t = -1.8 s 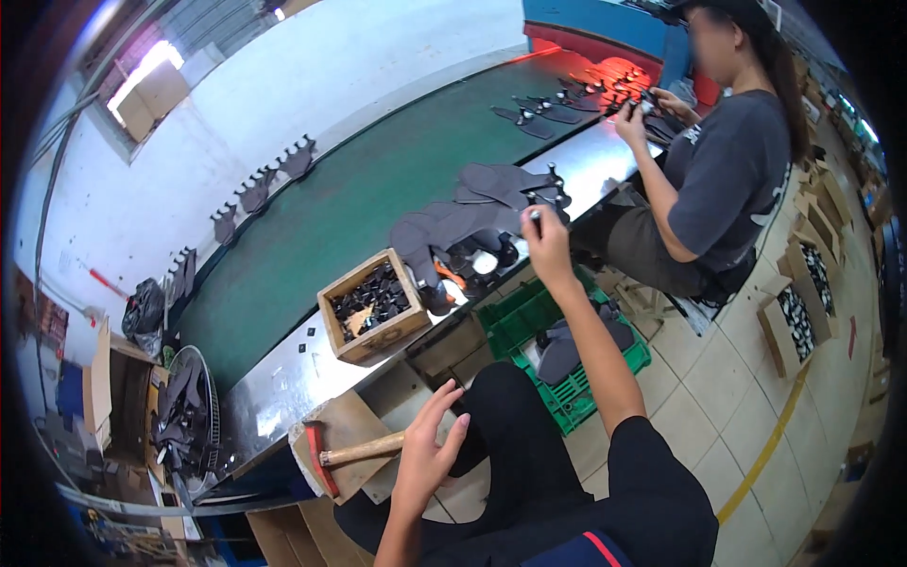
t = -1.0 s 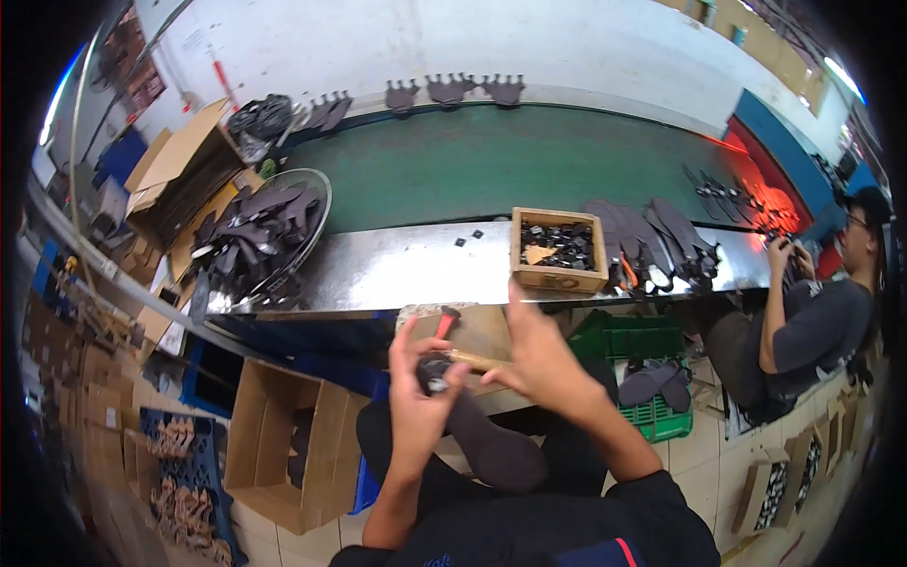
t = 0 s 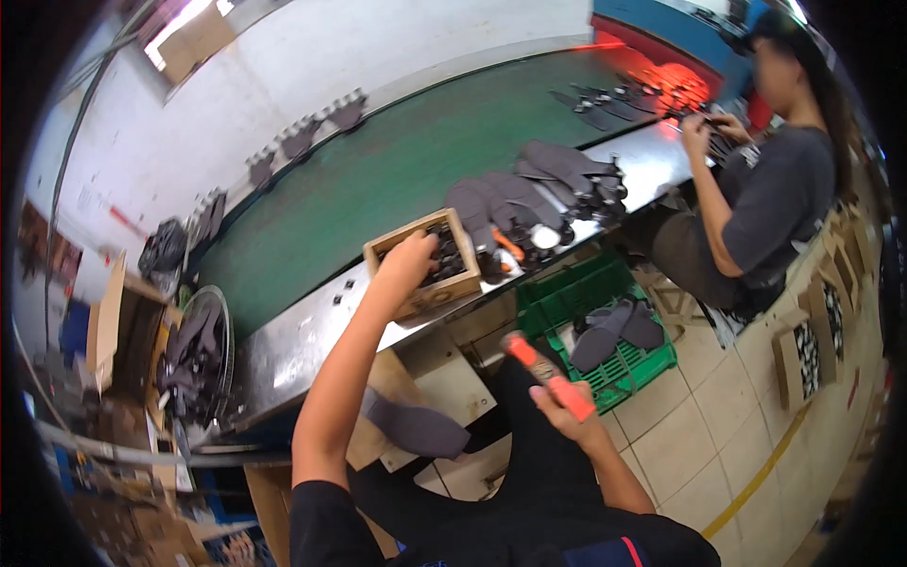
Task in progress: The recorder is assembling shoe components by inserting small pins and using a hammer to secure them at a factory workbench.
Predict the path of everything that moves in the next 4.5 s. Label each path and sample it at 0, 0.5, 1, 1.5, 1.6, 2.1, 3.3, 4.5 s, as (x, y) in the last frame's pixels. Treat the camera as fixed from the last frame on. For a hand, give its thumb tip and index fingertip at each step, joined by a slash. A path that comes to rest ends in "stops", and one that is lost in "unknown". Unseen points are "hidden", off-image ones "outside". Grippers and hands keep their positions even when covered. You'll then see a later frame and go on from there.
red-headed hammer with wooden handle: (553, 386) (522, 371) (449, 359) (404, 421) (408, 419) (410, 393) (377, 342) (349, 376)
small black heel tip with pin: hidden (396, 256) (392, 429) (360, 471) (362, 470) (376, 450) (367, 374) (366, 377)
left hand: (429, 264)/(425, 252) (403, 252)/(402, 254) (397, 439)/(370, 416) (363, 481)/(343, 477) (365, 484)/(347, 481) (373, 456)/(355, 444) (374, 380)/(363, 370) (373, 382)/(367, 370)
right hand: (534, 394)/(543, 396) (508, 392)/(507, 382) (402, 419)/(394, 399) (368, 479)/(359, 459) (372, 479)/(364, 458) (383, 453)/(378, 439) (371, 382)/(369, 370) (392, 404)/(351, 370)

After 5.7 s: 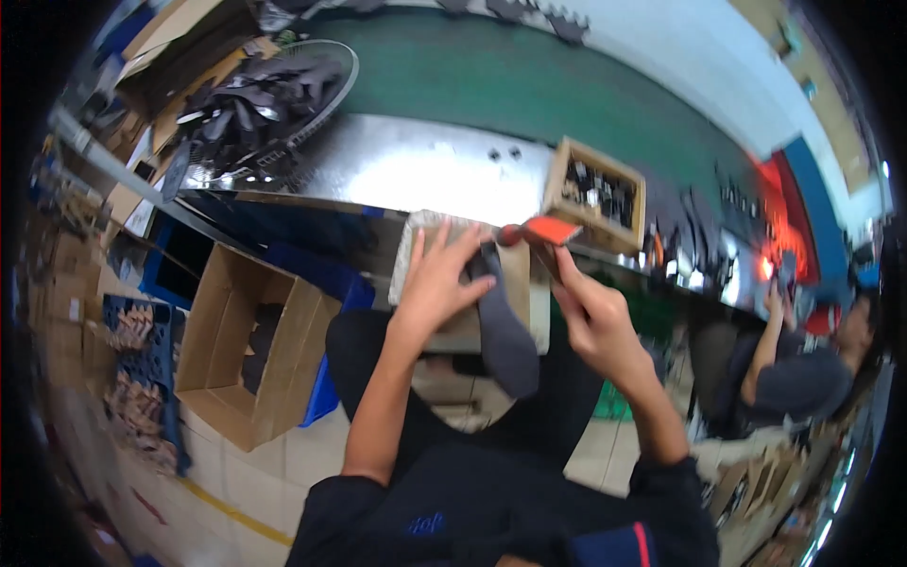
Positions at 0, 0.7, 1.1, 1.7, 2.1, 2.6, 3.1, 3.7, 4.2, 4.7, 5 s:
red-headed hammer with wooden handle: (544, 244) (492, 286) stops
dark high-heeled shoe sole: (502, 326) (501, 489) (529, 509) (530, 508) (606, 404) (640, 376) stops
bunch of dark heeled soles: (654, 208) (654, 208) (654, 208) (654, 208) (654, 208) (654, 208) (663, 197) (668, 193) (691, 181) (689, 123) (564, 19)
bunch of dark heeled soles: (671, 222) (671, 222) (671, 222) (671, 222) (671, 222) (671, 222) (680, 224) (682, 226) (680, 215) (663, 202) (673, 194)
small black heel tip with pin: (488, 251) (528, 426) (557, 448) (554, 439) (616, 344) hidden hidden hidden hidden hidden hidden
left hand: (489, 281)/(478, 231) (520, 447)/(540, 461) (545, 463)/(559, 486) (554, 462)/(549, 478) (628, 373)/(634, 353) (642, 264)/(657, 210) (675, 236)/(675, 204) (691, 211)/(673, 208) (725, 136)/(701, 151) (725, 55)/(698, 74) outside
right hand: (566, 292)/(558, 243) (544, 415)/(492, 401) (585, 446)/(527, 453) (608, 398)/(544, 356) (610, 429)/(602, 380) (655, 342)/(666, 337) (680, 249)/(679, 242) (706, 227)/(692, 230) (723, 231)/(698, 215) (675, 206)/(691, 205) (690, 199)/(705, 196)

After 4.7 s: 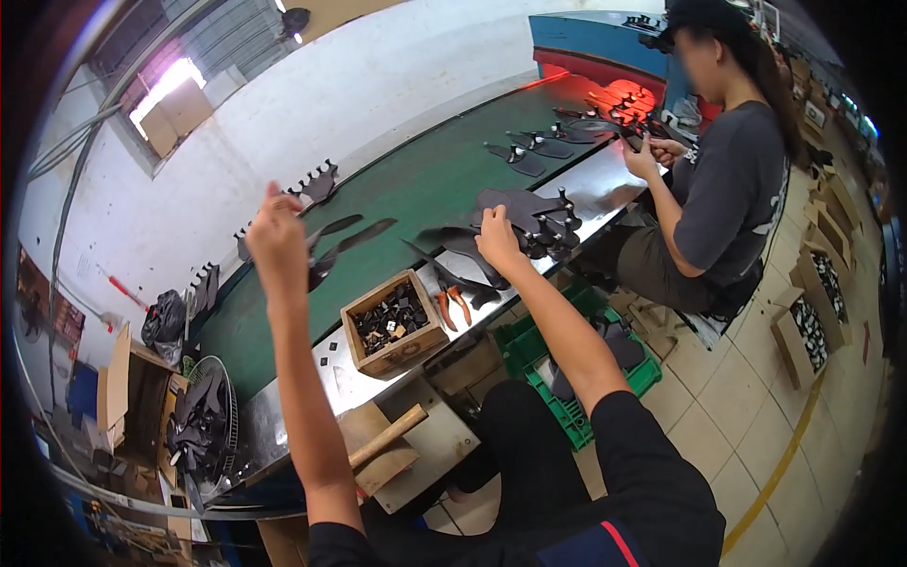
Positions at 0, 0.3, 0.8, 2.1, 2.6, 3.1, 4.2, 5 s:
red-headed hammer with wooden handle: (368, 449) (368, 449) (368, 449) (368, 449) (368, 449) (368, 449) (590, 416) (418, 427)
dark high-heeled shoe sole: hidden hidden (408, 297) (408, 297) (495, 260) (308, 526) (350, 475) (350, 475)
bunch of dark heeled soles: (329, 248) (203, 340) (157, 422) (185, 445) hidden hidden hidden hidden
bunch of dark heeled soles: (465, 244) (450, 241) (167, 361) (170, 435) hidden hidden hidden hidden
left hand: (276, 188)/(299, 210) (135, 287)/(167, 293) (149, 408)/(156, 411) (257, 497)/(239, 480) (373, 520)/(365, 509) (347, 517)/(313, 503) (377, 343)/(375, 338) (351, 477)/(343, 478)
right hand: (475, 234)/(488, 215) (464, 225)/(473, 206) (189, 390)/(185, 352) (216, 382)/(212, 356) (509, 293)/(523, 287) (361, 541)/(336, 511) (583, 427)/(588, 428) (385, 469)/(376, 451)

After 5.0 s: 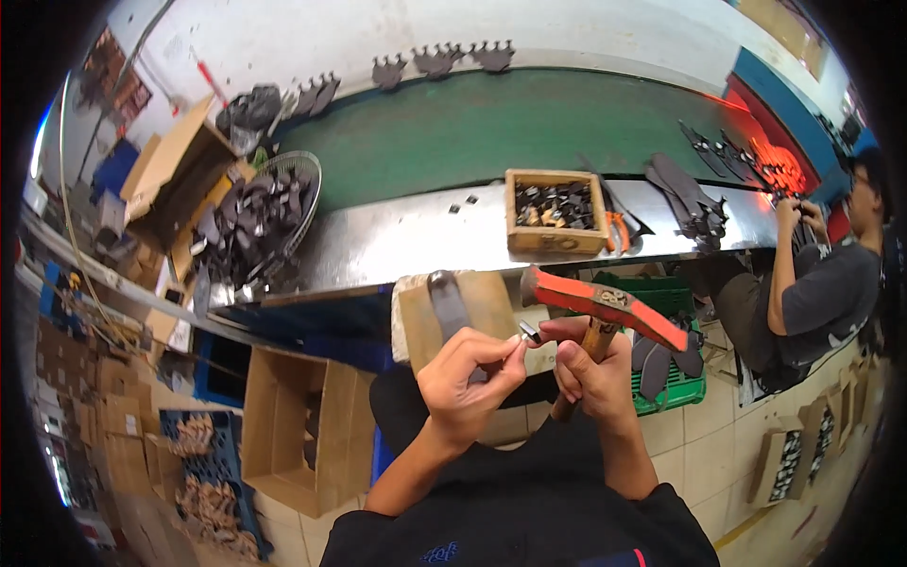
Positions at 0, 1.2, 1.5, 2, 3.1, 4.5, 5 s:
red-headed hammer with wooden handle: (602, 319) (465, 279) (466, 268) (449, 293) (562, 275) (481, 338) (481, 338)
dark high-heeled shoe sole: (453, 315) (477, 362) (482, 363) (479, 363) (477, 364) (495, 532) (453, 412)
small black heel tip with pin: (530, 335) (447, 292) (451, 291) hidden (450, 294) (542, 483) hidden
left hand: (516, 341)/(510, 340) (454, 305)/(443, 296) (457, 304)/(445, 294) (453, 304)/(445, 292) (471, 322)/(410, 256) (525, 514)/(545, 508) (404, 327)/(414, 331)
right hand: (560, 348)/(545, 325) (459, 294)/(454, 280) (457, 287)/(451, 276) (462, 294)/(451, 278) (506, 329)/(499, 305) (541, 502)/(525, 475) (591, 314)/(590, 288)

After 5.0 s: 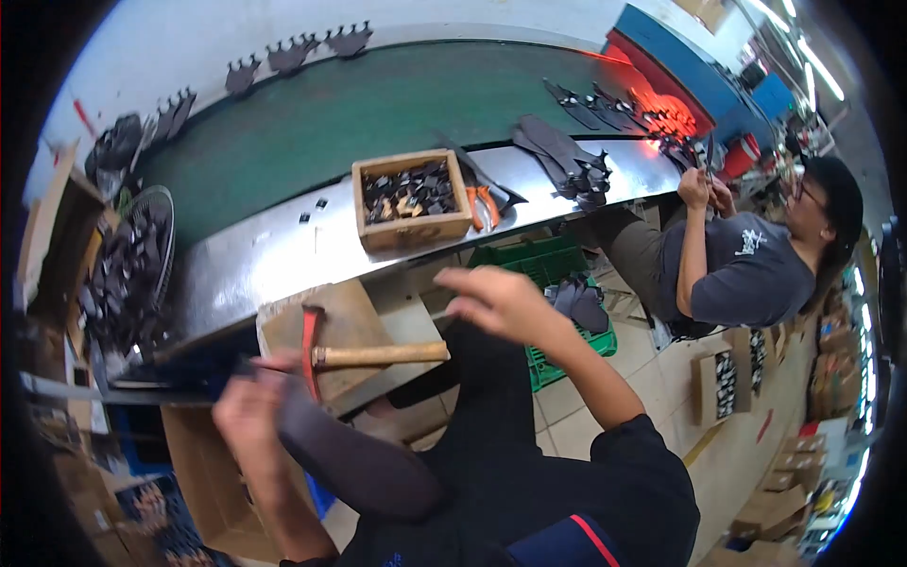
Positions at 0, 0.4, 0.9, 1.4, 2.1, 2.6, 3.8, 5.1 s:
red-headed hammer with wooden handle: (351, 356) (351, 356) (351, 356) (538, 369) (556, 336) (457, 334) (328, 287) (320, 321)
dark high-heeled shoe sole: (343, 451) (99, 297) hidden hidden hidden hidden hidden hidden
dark high-heeled shoe sole: (485, 180) (484, 167) (268, 393) (323, 383) (315, 369) (315, 369) (354, 380) (366, 372)
small black heel tip with pin: hidden hidden hidden hidden (378, 178) (366, 387) (309, 316) hidden
left hand: (264, 379)/(277, 379) (91, 300)/(71, 303) (294, 327)/(227, 266) (301, 301)/(260, 281) (375, 189)/(375, 186) (357, 397)/(347, 382) (319, 324)/(306, 312) (329, 330)/(258, 285)
right hand: (466, 311)/(460, 282) (510, 183)/(511, 175) (340, 319)/(335, 243) (516, 384)/(525, 387) (530, 341)/(529, 347) (380, 393)/(365, 365) (318, 315)/(312, 300) (348, 357)/(319, 336)

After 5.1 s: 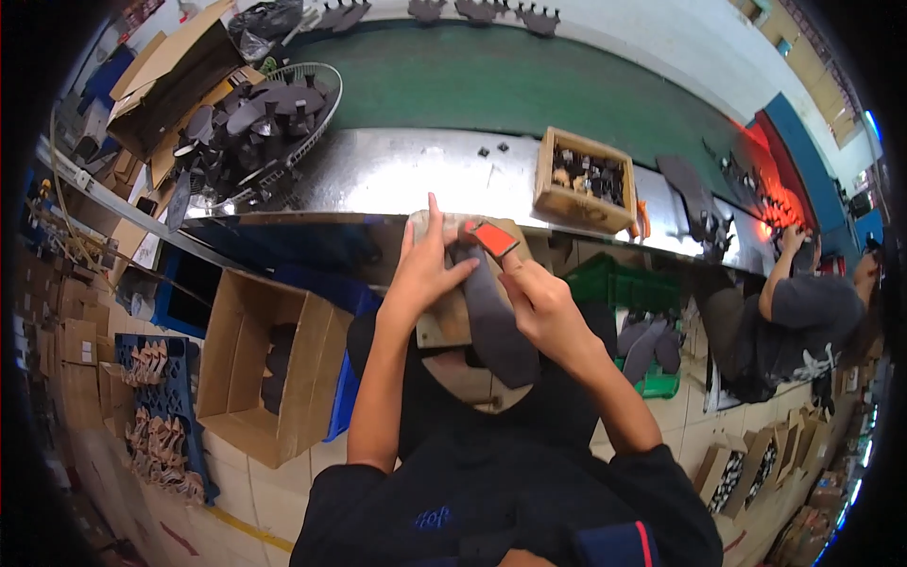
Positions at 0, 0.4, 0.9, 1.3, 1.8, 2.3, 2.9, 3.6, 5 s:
red-headed hammer with wooden handle: (499, 248) (544, 240) (495, 300) (495, 300) (495, 300) (495, 300) (521, 317) (686, 350) (477, 205)
dark high-heeled shoe sole: (492, 319) (498, 340) (508, 469) (521, 482) (366, 230) hidden hidden hidden hidden
dark high-heeled shoe sole: hidden hidden hidden hidden (697, 214) (669, 189) (435, 329) (444, 317) (479, 323)
small black heel tip with pin: hidden hidden (517, 393) (535, 415) hidden hidden hidden hidden hidden
left hand: (474, 265)/(425, 192) (480, 285)/(483, 255) (519, 415)/(539, 432) (538, 431)/(552, 461) (258, 201)/(280, 202) (516, 209)/(468, 115) (447, 295)/(457, 267) (534, 178)/(538, 175) (458, 252)/(448, 237)
right hand: (511, 291)/(499, 259) (548, 280)/(541, 249) (514, 357)/(497, 330) (564, 406)/(516, 420) (685, 261)/(693, 252) (670, 180)/(666, 193) (535, 341)/(551, 317) (655, 350)/(652, 374) (468, 238)/(467, 228)

